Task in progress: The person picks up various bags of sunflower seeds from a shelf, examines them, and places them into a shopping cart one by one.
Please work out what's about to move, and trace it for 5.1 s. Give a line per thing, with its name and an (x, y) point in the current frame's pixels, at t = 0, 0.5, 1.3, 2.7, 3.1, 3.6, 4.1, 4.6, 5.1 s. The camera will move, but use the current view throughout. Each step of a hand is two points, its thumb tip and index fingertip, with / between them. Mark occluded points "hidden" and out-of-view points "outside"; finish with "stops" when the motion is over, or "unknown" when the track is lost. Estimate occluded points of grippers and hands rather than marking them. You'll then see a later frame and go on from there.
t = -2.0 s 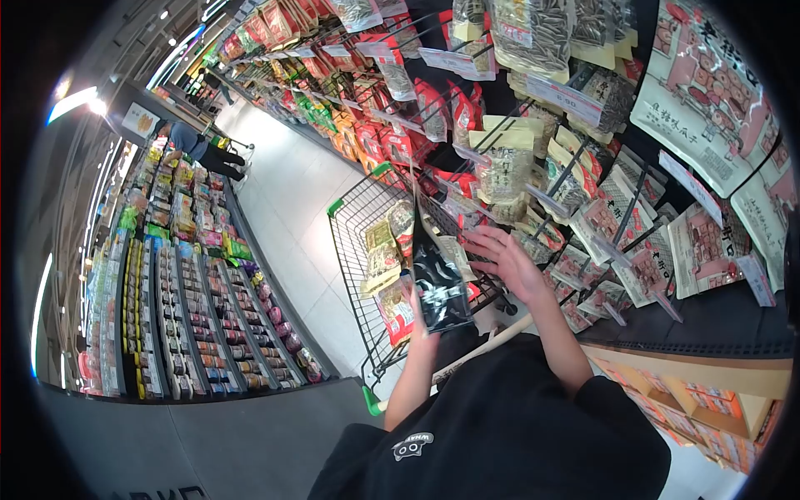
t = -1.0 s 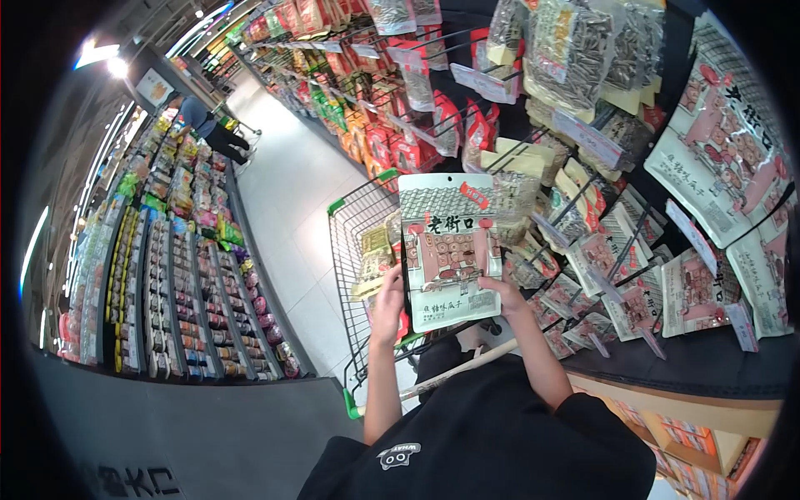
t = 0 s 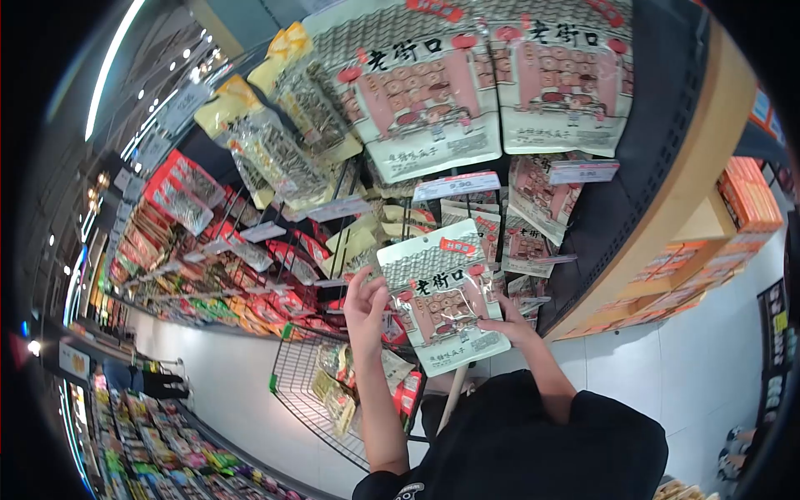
white and pink sunflower seed bag: (444, 297) (473, 259) (468, 241) (466, 215) (466, 215) (466, 215) (463, 213) (462, 199) (461, 196)
left hand: (385, 290)/(370, 267) (437, 226)/(420, 200) (458, 256)/(443, 222) (472, 331)/(451, 303) (442, 429)/(420, 409) (446, 441)/(426, 421) (444, 446)/(429, 427) (443, 447)/(427, 427) (446, 443)/(433, 422)
right hand: (479, 326)/(480, 293) (505, 297)/(509, 261) (494, 266)/(501, 236) (568, 197)/(571, 191) (569, 180)/(561, 184) (536, 204)/(563, 198) (451, 234)/(479, 183) (453, 220)/(482, 176) (454, 213)/(483, 172)

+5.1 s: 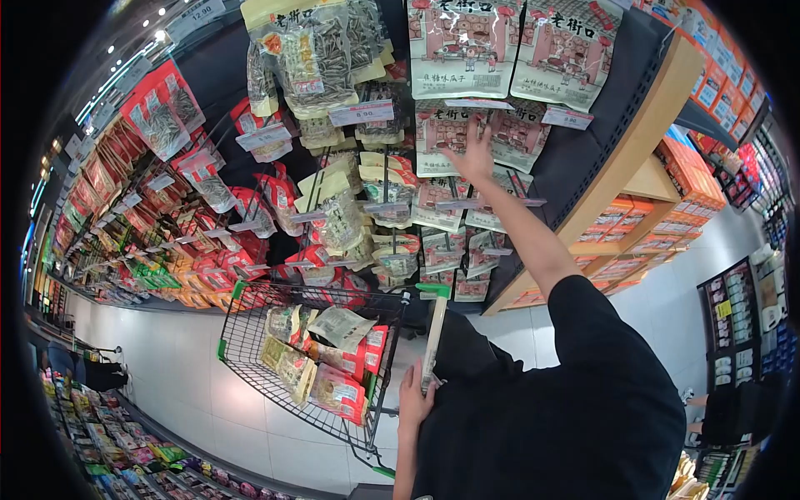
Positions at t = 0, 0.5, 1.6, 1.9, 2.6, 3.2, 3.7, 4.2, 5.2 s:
white and pink sunflower seed bag: (341, 327) (341, 327) (333, 325) (319, 317) (329, 290) (464, 178) (464, 170) (462, 165) (464, 173)
left hand: (434, 383)/(418, 360) (433, 380)/(413, 358) (344, 349)/(343, 341) (323, 327)/(324, 326) (271, 287)/(274, 292) (415, 210)/(396, 179) (449, 205)/(425, 161) (446, 216)/(422, 173) (436, 220)/(411, 179)
right hand: (447, 149)/(478, 117) (514, 139)/(535, 132) (447, 281)/(444, 272) (445, 290)/(442, 279) (341, 268)/(335, 250) (490, 154)/(491, 156) (489, 142)/(489, 143) (482, 131)/(480, 133) (483, 135)/(481, 135)

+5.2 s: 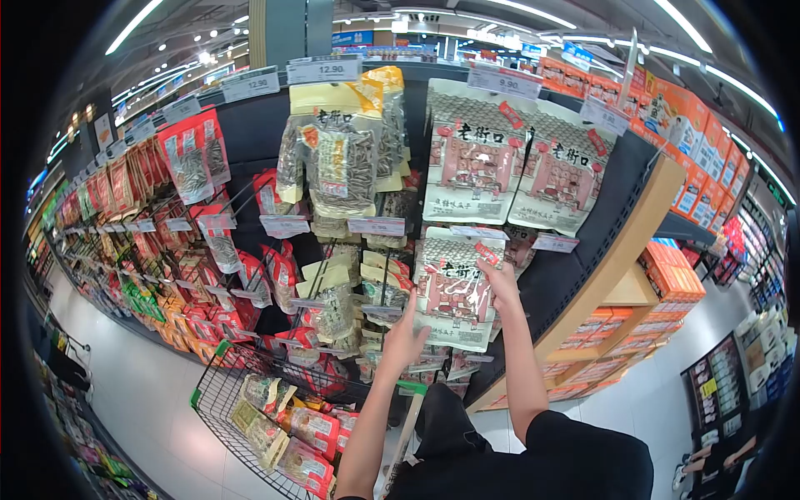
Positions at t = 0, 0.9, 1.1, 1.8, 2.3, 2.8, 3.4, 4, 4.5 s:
white and pink sunflower seed bag: (458, 289) (453, 270) (446, 267) stops
pale yellow bag of white seeds: (266, 439) (266, 439) (266, 439) (266, 439) (266, 439) (267, 445) (310, 427) (369, 305) (330, 314)
left hand: (428, 331)/(410, 291) (421, 379)/(405, 346) (407, 412)/(394, 387) (362, 462)/(365, 445) (274, 455)/(283, 456) (279, 458)/(281, 454) (296, 414)/(308, 413) (341, 361)/(321, 346) (295, 395)/(315, 373)
right hand: (479, 258)/(477, 257) (471, 237)/(478, 230) (471, 237)/(481, 234) (365, 444)/(354, 436) (359, 449)/(351, 442) (360, 448)/(351, 441) (333, 436)/(313, 402) (381, 299)/(386, 285) (343, 294)/(316, 305)

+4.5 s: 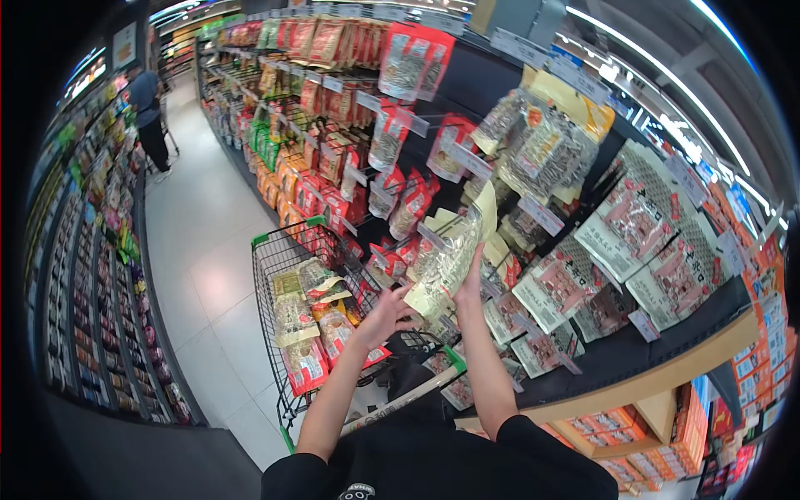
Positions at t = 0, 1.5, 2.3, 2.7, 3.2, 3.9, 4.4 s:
pale yellow bag of white seeds: (452, 254) (450, 211) (452, 213) (452, 204) (445, 199) (469, 196) (466, 193)
pale yellow bag of white seeds: (294, 317) (294, 317) (294, 317) (294, 317) (294, 317) (294, 317) (252, 257)
left hand: (389, 288)/(413, 285) (432, 235)/(416, 201) (429, 233)/(417, 201) (420, 229)/(414, 196) (415, 214)/(413, 187) (273, 271)/(271, 273) (252, 275)/(254, 278)
right hand: (483, 244)/(455, 237) (490, 177)/(491, 178) (487, 181)/(493, 185) (489, 180)/(498, 180) (488, 183)/(494, 186) (505, 179)/(514, 182) (505, 186)/(514, 192)

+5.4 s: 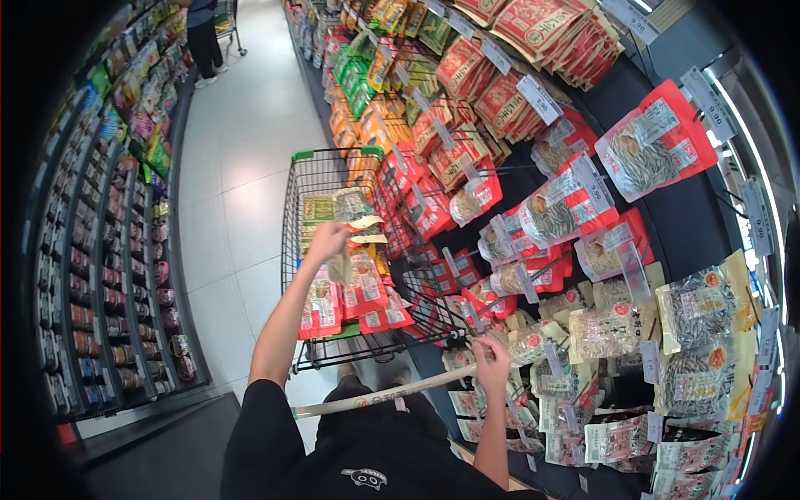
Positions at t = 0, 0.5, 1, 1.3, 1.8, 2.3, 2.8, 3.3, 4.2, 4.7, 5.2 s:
pale yellow bag of white seeds: (338, 260) (438, 291) (527, 344) (562, 360) (579, 358) (580, 347) (571, 337) (570, 344) (589, 350) (604, 347) (604, 347)
left hand: (345, 233)/(344, 240) (455, 296)/(455, 289) (611, 365)/(610, 360) (626, 358)/(637, 339) (637, 351)/(652, 333) (637, 340)/(658, 323) (594, 302)/(599, 279) (583, 339)/(579, 331) (552, 324)/(554, 320) (327, 320)/(320, 317) (338, 312)/(332, 313)
right hand: (477, 344)/(479, 340) (447, 335)/(467, 294) (536, 369)/(545, 357) (576, 382)/(578, 376) (598, 381)/(600, 376) (602, 369)/(601, 362) (617, 364)/(620, 357) (610, 357)/(613, 355) (599, 367)/(611, 373) (429, 353)/(434, 340) (386, 341)/(399, 323)

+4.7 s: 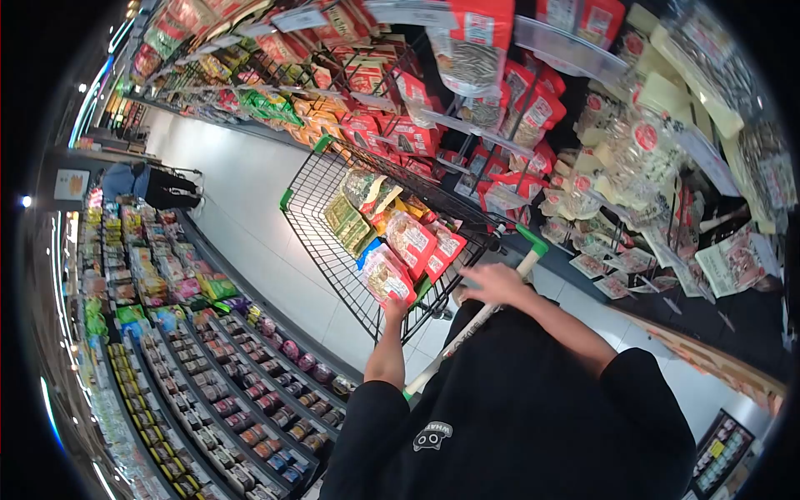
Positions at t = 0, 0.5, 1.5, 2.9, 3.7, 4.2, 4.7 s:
yellow seed bag with red corner and green seal: (366, 190) (366, 190) (359, 185) (423, 290) (497, 253) (677, 264) (720, 268)
yellow bag of dark seeds: (382, 203) (382, 203) (385, 195) (437, 242) (482, 210) (437, 264) (465, 260)
left hand: (402, 294)/(397, 294) (402, 283)/(399, 287) (367, 206)/(376, 209) (411, 277)/(398, 272) (428, 231)/(408, 230) (417, 265)/(411, 262) (455, 296)/(444, 293)
right hand: (465, 284)/(464, 266) (429, 294)/(433, 269) (418, 278)/(435, 264) (443, 290)/(436, 258) (499, 275)/(499, 242) (645, 303)/(654, 270) (697, 299)/(704, 276)

